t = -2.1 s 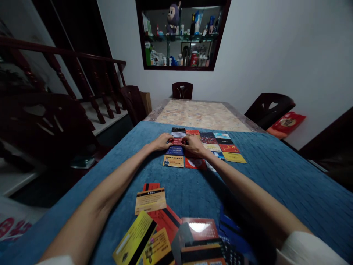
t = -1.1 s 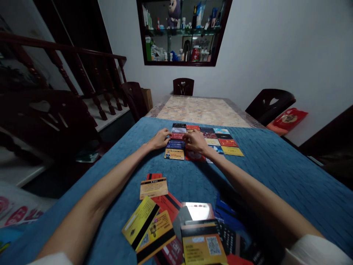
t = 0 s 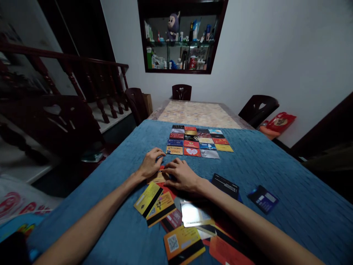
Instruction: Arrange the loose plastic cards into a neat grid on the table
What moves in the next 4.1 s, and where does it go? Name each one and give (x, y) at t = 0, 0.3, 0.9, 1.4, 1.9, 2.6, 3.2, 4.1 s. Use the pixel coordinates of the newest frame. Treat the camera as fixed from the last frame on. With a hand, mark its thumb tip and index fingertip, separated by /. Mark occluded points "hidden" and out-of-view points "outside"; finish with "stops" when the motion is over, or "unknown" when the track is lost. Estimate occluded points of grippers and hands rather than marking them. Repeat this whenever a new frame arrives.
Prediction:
tan VIP card: (159, 177) (162, 177) (167, 169) (169, 159) (168, 156) (172, 159) (177, 161) (175, 158)
left hand: (161, 157)/(166, 157) (164, 160)/(168, 161) (166, 160)/(168, 163) (157, 160)/(170, 153) (166, 156)/(167, 154) (166, 159)/(169, 156) (168, 164)/(172, 161) (165, 159)/(167, 155)
right hand: (162, 185)/(164, 178) (164, 184)/(163, 176) (171, 174)/(170, 168) (178, 165)/(172, 160) (179, 163)/(175, 159) (177, 161)/(172, 154) (186, 162)/(179, 156) (183, 162)/(179, 152)

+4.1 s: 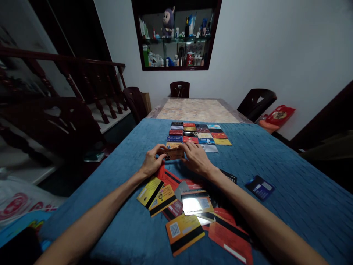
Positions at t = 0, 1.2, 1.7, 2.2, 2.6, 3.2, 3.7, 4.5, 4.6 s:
tan VIP card: (175, 153) (172, 145) stops
red card: (159, 169) (159, 169) (159, 169) (159, 169) (159, 169) (160, 169) (167, 168) stops
left hand: (165, 154)/(167, 150) (167, 149)/(171, 142) (169, 149)/(171, 146) (169, 148)/(171, 148) (165, 149)/(170, 147) (159, 170)/(163, 160) (168, 167)/(172, 162) (159, 172)/(169, 165) (159, 171)/(170, 164)
right hand: (183, 156)/(178, 147) (180, 150)/(179, 145) (180, 151)/(180, 146) (179, 149)/(180, 148) (179, 147)/(179, 146) (179, 157)/(177, 152) (179, 167)/(176, 162) (173, 175)/(173, 168) (173, 175)/(173, 168)

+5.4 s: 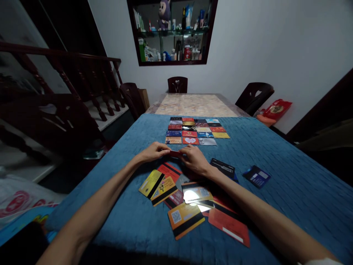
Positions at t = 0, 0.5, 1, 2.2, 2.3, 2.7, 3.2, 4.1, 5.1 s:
red card: (175, 154) (175, 153) (175, 152) (178, 139) (181, 138) (186, 135) (189, 127) (189, 118) (188, 119)
left hand: (170, 153)/(172, 155) (168, 153)/(172, 153) (168, 151)/(173, 150) (171, 143)/(174, 134) (173, 145)/(175, 132) (179, 142)/(183, 129) (183, 132)/(186, 123) (185, 120)/(184, 119) (185, 120)/(185, 120)
right hand: (179, 156)/(177, 157) (184, 155)/(178, 150) (184, 155)/(177, 145) (187, 141)/(182, 132) (187, 142)/(183, 132) (191, 140)/(188, 131) (194, 131)/(191, 123) unknown

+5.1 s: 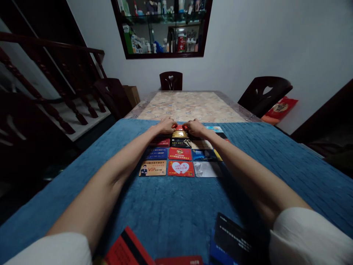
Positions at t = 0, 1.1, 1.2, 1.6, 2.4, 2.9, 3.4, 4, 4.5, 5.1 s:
yellow-orange card with QR code: outside outside outside outside outside outside outside outside (183, 253) (177, 264)
orange-red card with black and white strips: outside outside outside outside outside outside outside outside outside (234, 260)
left hand: (175, 129)/(176, 128) (175, 156)/(179, 152) (175, 163)/(180, 157) (177, 203)/(185, 192) outside outside/(180, 254) (172, 262)/(178, 245) outside outside outside/(162, 257)
right hand: (188, 129)/(183, 128) (193, 151)/(187, 147) (195, 158)/(188, 153) (201, 200)/(192, 192) outside outside/(184, 240) unknown

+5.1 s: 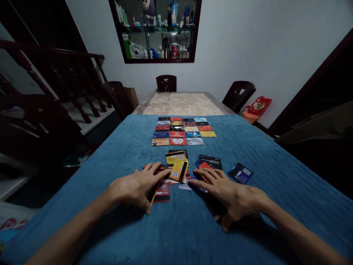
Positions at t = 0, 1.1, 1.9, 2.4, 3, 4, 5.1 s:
glossy gold card: (175, 158) hidden (180, 164) (178, 156) (178, 155) (179, 150) (184, 149)
orange-red card with black and white strips: (205, 172) (199, 177) (198, 174) stops
yellow-orange card with cartoon: (153, 194) (163, 178) (161, 176) stops
left hand: (148, 212)/(172, 169) (177, 165)/(176, 158) (172, 165)/(176, 168) (169, 155)/(175, 158) (169, 158)/(175, 159) (173, 150)/(178, 149) (175, 146)/(177, 144)
right hand: (218, 229)/(188, 179) (180, 159)/(176, 153) (182, 169)/(179, 159) (184, 158)/(186, 162) (185, 153)/(182, 155) (183, 155)/(181, 154) (188, 147)/(184, 144)

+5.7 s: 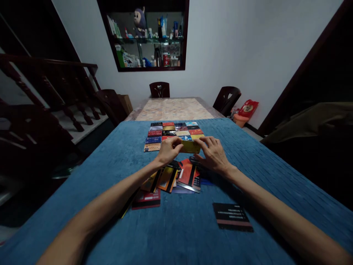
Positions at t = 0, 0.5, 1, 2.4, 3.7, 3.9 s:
glossy gold card: (190, 146) (202, 140) (202, 140) (209, 142) (204, 143) (204, 143)
left hand: (182, 145)/(184, 145) (194, 144)/(198, 137) (198, 146)/(197, 140) (210, 153)/(209, 149) (225, 178)/(220, 177) (222, 172)/(220, 174)
right hand: (195, 152)/(193, 141) (207, 145)/(203, 134) (208, 145)/(204, 138) (209, 146)/(207, 141) (239, 172)/(223, 166) (234, 167)/(223, 164)

